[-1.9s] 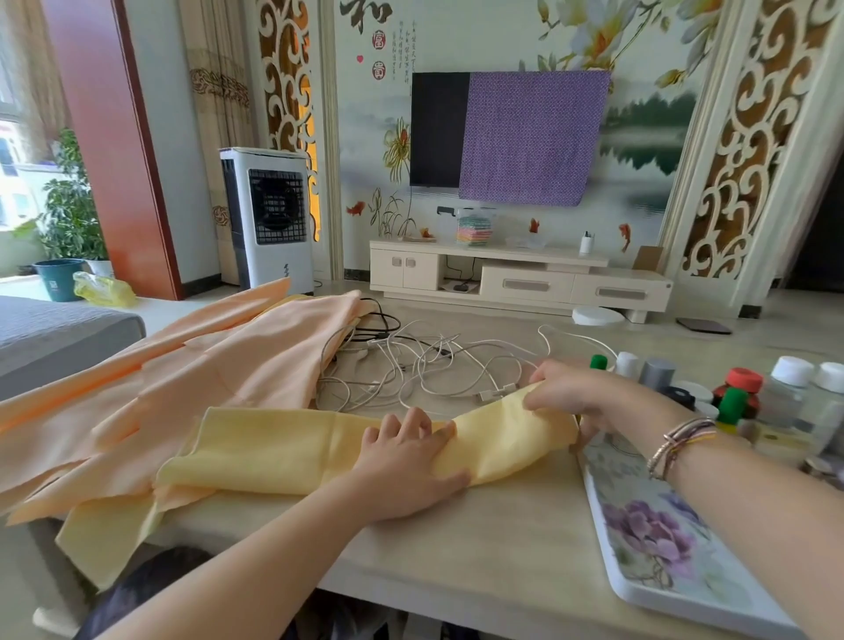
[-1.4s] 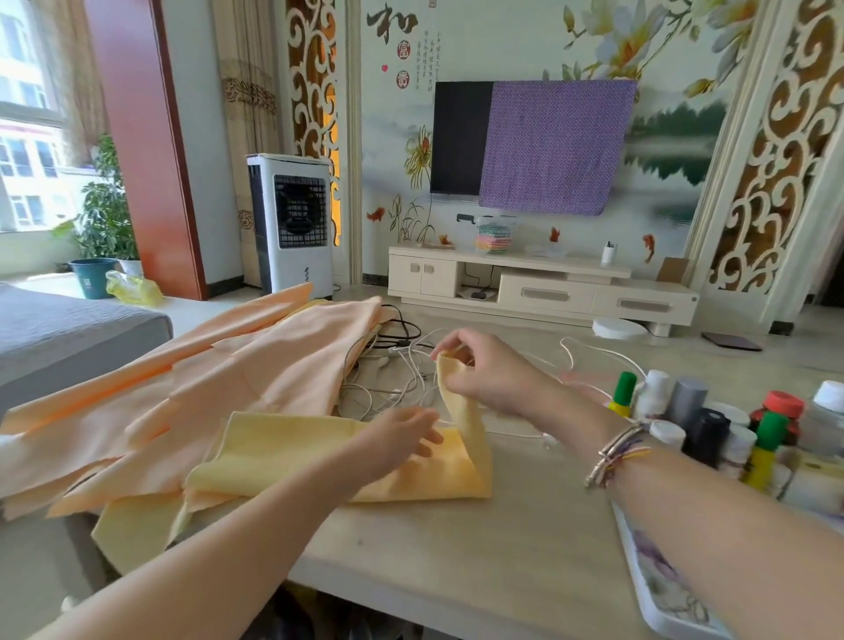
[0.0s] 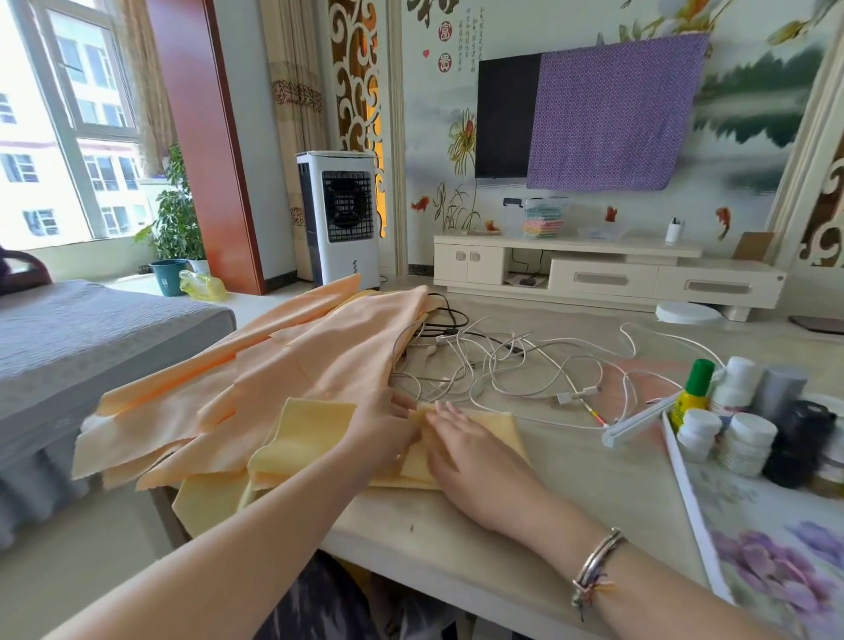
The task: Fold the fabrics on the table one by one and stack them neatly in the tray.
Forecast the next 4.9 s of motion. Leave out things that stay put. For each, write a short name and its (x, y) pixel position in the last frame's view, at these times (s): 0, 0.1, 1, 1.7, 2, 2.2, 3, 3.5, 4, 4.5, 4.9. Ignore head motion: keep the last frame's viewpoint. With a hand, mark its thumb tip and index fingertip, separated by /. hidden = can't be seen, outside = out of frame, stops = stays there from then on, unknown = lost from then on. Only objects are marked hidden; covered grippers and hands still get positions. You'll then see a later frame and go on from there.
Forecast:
yellow satin cloth: (402, 451) (401, 453) (398, 446) (477, 448) (505, 441) (646, 412) outside outside outside outside hidden
left hand: (420, 431)/(417, 409) (404, 421)/(406, 403) (373, 375)/(365, 373) (486, 497)/(485, 433) (514, 492)/(510, 414) (577, 418)/(619, 388) outside outside outside outside (450, 411)/(459, 420)
right hand: (427, 442)/(423, 401) (416, 450)/(415, 410) (407, 465)/(407, 420) (510, 438)/(534, 404) (517, 420)/(526, 398) (640, 344)/(647, 343) outside outside outside outside (550, 401)/(529, 389)

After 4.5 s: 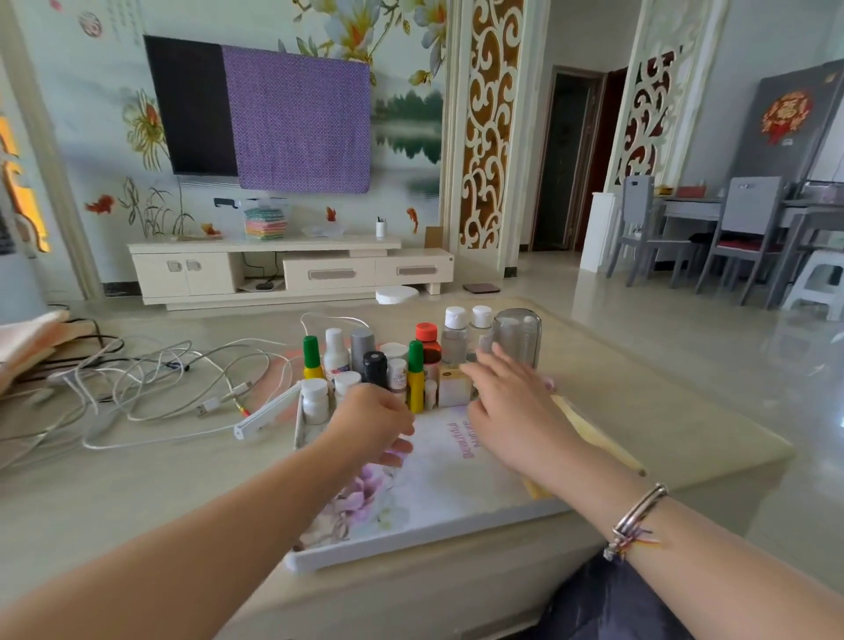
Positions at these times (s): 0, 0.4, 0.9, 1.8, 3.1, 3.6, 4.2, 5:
left hand: (410, 415)/(413, 419) outside/(10, 484) outside outside outside outside outside outside
right hand: (469, 390)/(457, 354) (134, 420)/(116, 414) outside outside (84, 205)/(93, 237) (90, 352)/(83, 349) (108, 320)/(79, 320) (54, 195)/(27, 174)

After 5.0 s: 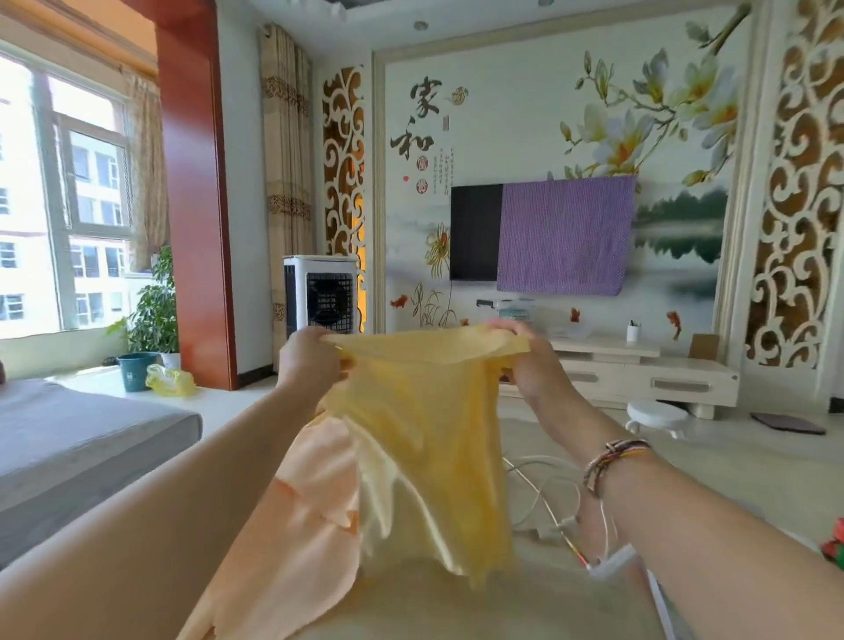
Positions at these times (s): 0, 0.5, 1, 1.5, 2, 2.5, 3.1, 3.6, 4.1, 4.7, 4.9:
yellow satin cloth: (429, 442) (434, 427) (469, 621) (433, 616) (432, 614) (425, 622) (419, 621) (423, 614) (424, 613) (443, 601) (448, 608)
left hand: (329, 358)/(341, 340) (290, 398)/(305, 389) (341, 556)/(349, 556) (333, 504)/(332, 525) (373, 518)/(374, 478) (359, 483)/(351, 491) (290, 488)/(301, 457) (299, 516)/(290, 516) (297, 495)/(279, 515) outside/(213, 638) (226, 619)/(216, 620)
right hand: (495, 344)/(480, 328) (538, 414)/(540, 390) (578, 596)/(587, 616) (544, 550)/(551, 545) (437, 507)/(430, 473) (397, 536)/(396, 500) (404, 537)/(404, 491) (418, 512)/(418, 514) (400, 514)/(394, 496) (286, 581)/(308, 533) (284, 584)/(307, 535)

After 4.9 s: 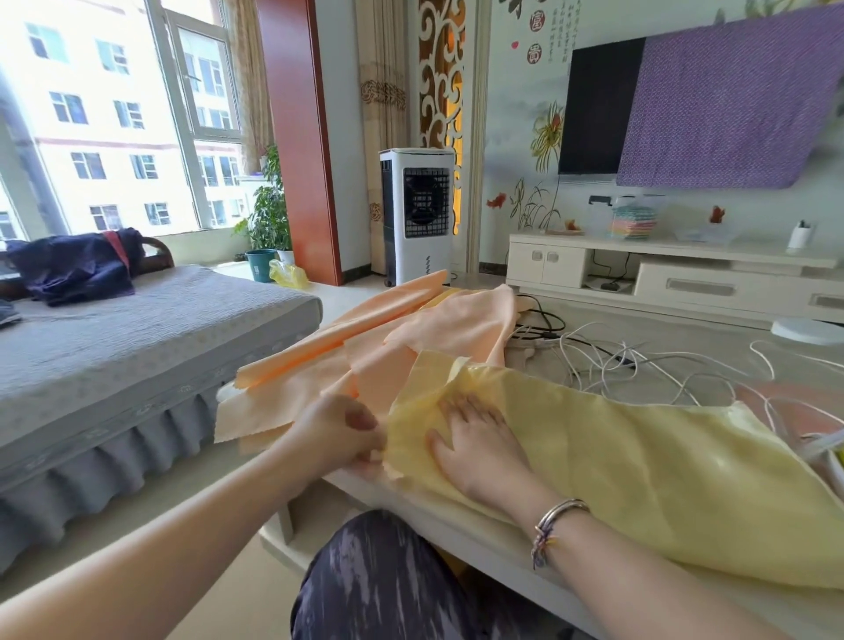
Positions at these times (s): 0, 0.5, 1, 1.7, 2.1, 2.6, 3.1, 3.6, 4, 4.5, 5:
yellow satin cloth: (587, 468) (591, 468) (588, 460) (590, 479) (597, 478) (592, 466) (584, 455) (572, 474) (547, 460) (538, 455) (557, 454)
left hand: (385, 441)/(378, 440) (399, 450)/(432, 409) (398, 397)/(397, 379) (593, 390)/(593, 385) (560, 381)/(564, 374) (575, 412)/(583, 410) (533, 518)/(553, 483) (450, 435)/(448, 454) (448, 406)/(444, 421) (478, 395)/(485, 373) (627, 472)/(614, 441)
right hand: (427, 425)/(441, 392) (429, 426)/(440, 392) (476, 397)/(465, 385) (710, 415)/(711, 409) (736, 389)/(721, 392) (650, 460)/(658, 440) (736, 526)/(666, 477) (745, 498)/(740, 502) (690, 428)/(694, 438) (677, 433)/(682, 423) (800, 415)/(788, 398)

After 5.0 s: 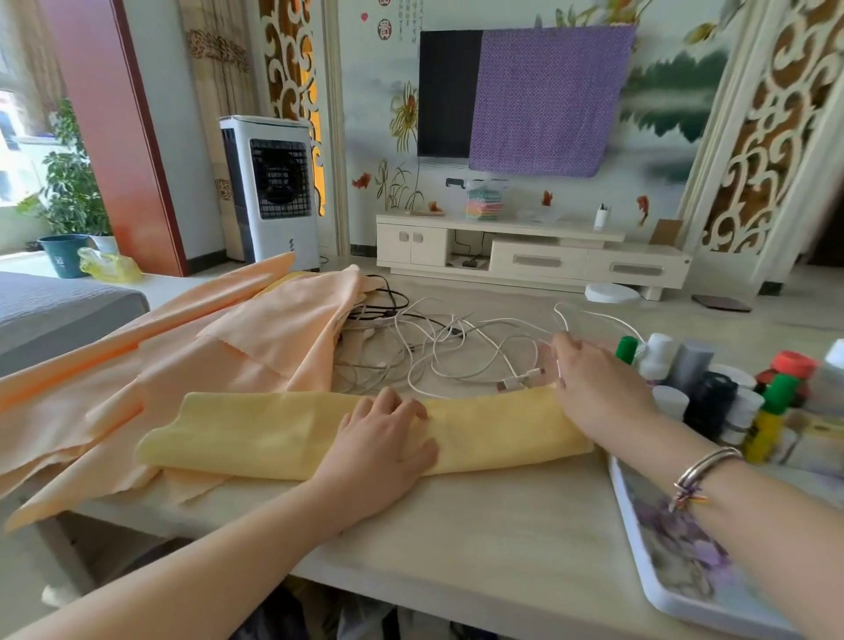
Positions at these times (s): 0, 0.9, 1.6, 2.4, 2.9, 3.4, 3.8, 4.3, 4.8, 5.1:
yellow satin cloth: (382, 433) (360, 431) (324, 437) (307, 438) (306, 433) (336, 418) (381, 418) (396, 437) (473, 391) (784, 407)
left hand: (438, 439)/(431, 410) (468, 466)/(447, 411) (351, 393)/(340, 405) (198, 425)/(160, 423) (202, 411)/(184, 404) (358, 338)/(333, 371) (344, 412)/(354, 399) (393, 447)/(399, 397) (480, 425)/(496, 347) (668, 360)/(719, 353)
right hand: (568, 363)/(560, 350) (494, 354)/(505, 320) (373, 370)/(370, 348) (322, 444)/(322, 409) (316, 449)/(324, 411) (315, 454)/(315, 427) (412, 340)/(391, 376) (431, 418)/(458, 379) (473, 362)/(475, 360) (742, 333)/(741, 327)

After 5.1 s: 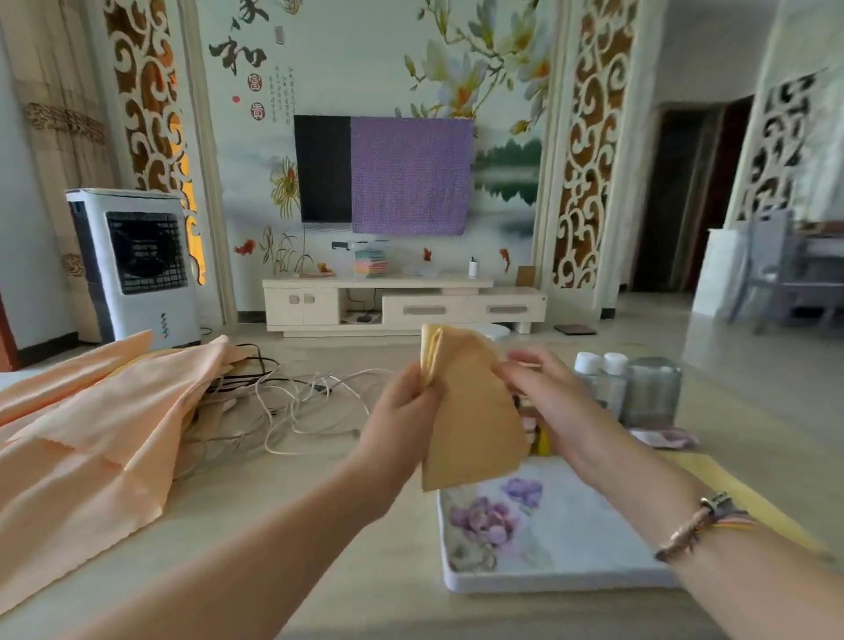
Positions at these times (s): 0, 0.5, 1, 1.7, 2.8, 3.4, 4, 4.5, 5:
yellow satin cloth: (468, 409) (744, 488) (750, 501) (720, 504) hidden hidden hidden hidden hidden
yellow satin cloth: hidden hidden hidden hidden (105, 445) (105, 401) (215, 410) (279, 421) (290, 420)
peach satin cloth: (92, 449) (92, 449) (92, 449) (92, 449) (40, 436) (53, 433) outside outside outside
left hand: (439, 388)/(465, 377) (660, 464)/(659, 448) (650, 482)/(660, 488) (382, 447)/(405, 442) outside/(1, 465) (70, 456)/(79, 436) (239, 388)/(208, 330) (295, 262)/(280, 277) (235, 281)/(227, 298)
right hand: (487, 360)/(495, 355) (745, 469)/(754, 438) (659, 476)/(649, 442) (446, 423)/(443, 417) (114, 478)/(93, 473) (161, 353)/(154, 362) (312, 285)/(300, 276) (314, 235)/(312, 253) (377, 411)/(379, 412)

